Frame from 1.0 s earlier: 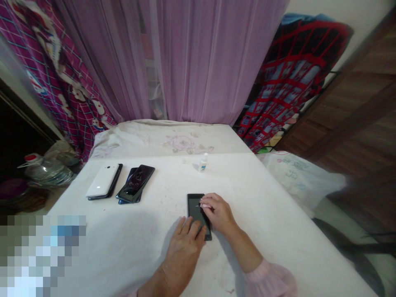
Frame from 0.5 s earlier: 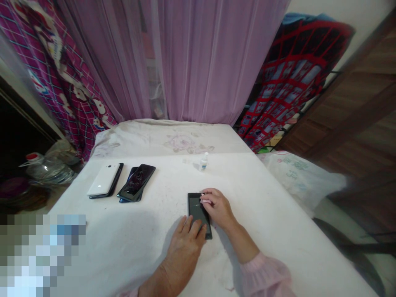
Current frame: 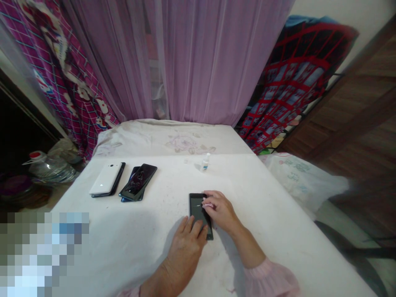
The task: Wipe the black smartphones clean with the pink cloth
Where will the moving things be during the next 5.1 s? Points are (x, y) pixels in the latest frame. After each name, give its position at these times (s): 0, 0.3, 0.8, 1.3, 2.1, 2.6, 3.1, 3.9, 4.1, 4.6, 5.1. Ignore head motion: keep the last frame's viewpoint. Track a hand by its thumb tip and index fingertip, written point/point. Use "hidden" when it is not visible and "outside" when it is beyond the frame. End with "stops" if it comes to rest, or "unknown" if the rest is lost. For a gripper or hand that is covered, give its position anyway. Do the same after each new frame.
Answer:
small pink cloth: (207, 204) (215, 199) (220, 210) (215, 203) (220, 211) (217, 205) (214, 198) (207, 210) (200, 208) (211, 211) (218, 213)
left hand: (204, 237)/(207, 227) (192, 229)/(200, 220) (196, 226)/(195, 204) (192, 224)/(191, 201) (192, 225)/(191, 200) (192, 225)/(192, 201) (192, 227)/(192, 200) (190, 226)/(191, 198) stops
right hand: (207, 205)/(201, 205) (214, 201)/(210, 200) (218, 210)/(212, 209) (214, 203)/(210, 203) (219, 209)/(213, 208) (216, 204)/(211, 204) (214, 198)/(209, 198) (208, 210)/(201, 214) (201, 208)/(195, 212) (212, 212)/(207, 215) (219, 214)/(213, 217)

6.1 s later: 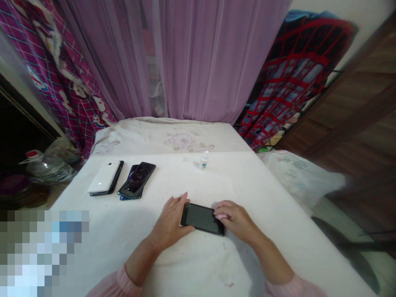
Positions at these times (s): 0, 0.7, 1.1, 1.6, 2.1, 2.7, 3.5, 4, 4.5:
small pink cloth: (220, 216) (218, 220) (206, 213) (206, 211) (205, 214) (210, 219) (209, 215) (191, 212) (218, 217)
right hand: (220, 215)/(214, 220) (217, 219)/(210, 225) (205, 212)/(200, 214) (211, 211)/(206, 212) (207, 217)/(201, 211) (212, 224)/(206, 219) (211, 219)/(206, 218) (194, 217)/(189, 216) (221, 222)/(216, 220)

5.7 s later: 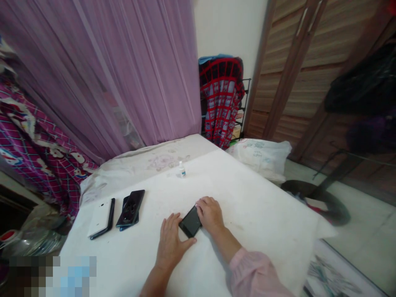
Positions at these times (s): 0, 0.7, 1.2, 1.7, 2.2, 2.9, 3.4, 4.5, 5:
small pink cloth: (198, 205) (195, 216) (211, 203) (211, 203) (207, 201) (204, 204) (200, 205) (189, 217) (191, 218)
right hand: (197, 208)/(195, 209) (198, 217)/(195, 218) (213, 202)/(209, 203) (212, 204)/(208, 204) (209, 202)/(205, 201) (205, 207)/(201, 207) (201, 206)/(197, 206) (191, 218)/(187, 219) (195, 219)/(190, 220)

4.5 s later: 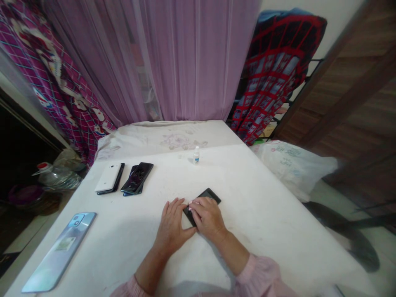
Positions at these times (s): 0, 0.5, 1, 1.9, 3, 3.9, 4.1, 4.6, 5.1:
black smartphone: (202, 208) (202, 207) (202, 206) (198, 194) (200, 199) (198, 205) (199, 206) (200, 206) (202, 207)
small pink cloth: (192, 205) (194, 207) (219, 195) (191, 202) (218, 184) (224, 190) stops
left hand: (191, 224)/(188, 207) (192, 223)/(188, 207) (193, 225)/(188, 207) (187, 209)/(188, 205) (188, 212)/(189, 207) (189, 220)/(179, 200) (190, 221)/(182, 199) (200, 214)/(194, 197) (197, 208)/(198, 202)
right hand: (194, 207)/(189, 206) (197, 210)/(192, 208) (221, 195)/(217, 194) (195, 205)/(187, 201) (217, 185)/(214, 182) (228, 188)/(226, 184) (227, 188)/(225, 183) (225, 188)/(224, 186) (224, 189)/(222, 184)

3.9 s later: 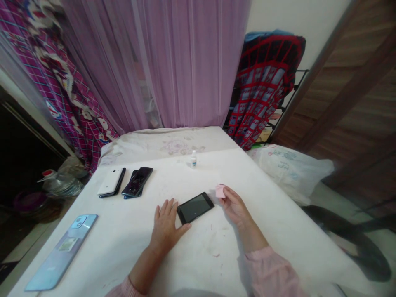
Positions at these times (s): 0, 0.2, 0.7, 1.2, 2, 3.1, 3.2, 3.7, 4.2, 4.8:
small pink cloth: (220, 191) (219, 190) (219, 191) (218, 192) (212, 201) (212, 200) (209, 203) (209, 204) (208, 207) (208, 203)
left hand: (187, 222)/(178, 203) (188, 224)/(180, 202) (197, 216)/(192, 199) (194, 209)/(195, 203) (196, 216)/(199, 209) stops
right hand: (224, 189)/(222, 185) (223, 189)/(221, 185) (221, 190)/(220, 187) (219, 190)/(219, 186) (214, 204)/(208, 198) (215, 204)/(209, 199) (213, 206)/(206, 201) (212, 208)/(206, 202) (212, 209)/(205, 204) (212, 204)/(205, 200)

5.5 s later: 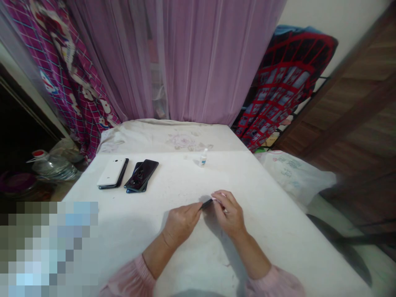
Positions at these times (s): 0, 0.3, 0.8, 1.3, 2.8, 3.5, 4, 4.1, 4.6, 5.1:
black smartphone: (204, 205) (200, 200) (198, 192) stops
small pink cloth: (214, 198) (207, 196) (205, 187) (206, 192) (213, 190) (212, 190) (214, 189) (207, 192) stops
left hand: (200, 211)/(204, 205) (198, 203)/(200, 197) (195, 196)/(197, 192) (198, 203)/(202, 199) (200, 204)/(203, 200) (198, 202)/(202, 197) stops
right hand: (217, 201)/(210, 197) (209, 197)/(202, 193) (208, 189)/(203, 185) (210, 195)/(204, 192) (216, 195)/(210, 191) (215, 195)/(208, 190) (217, 194)/(210, 188) (212, 196)/(205, 192) stops

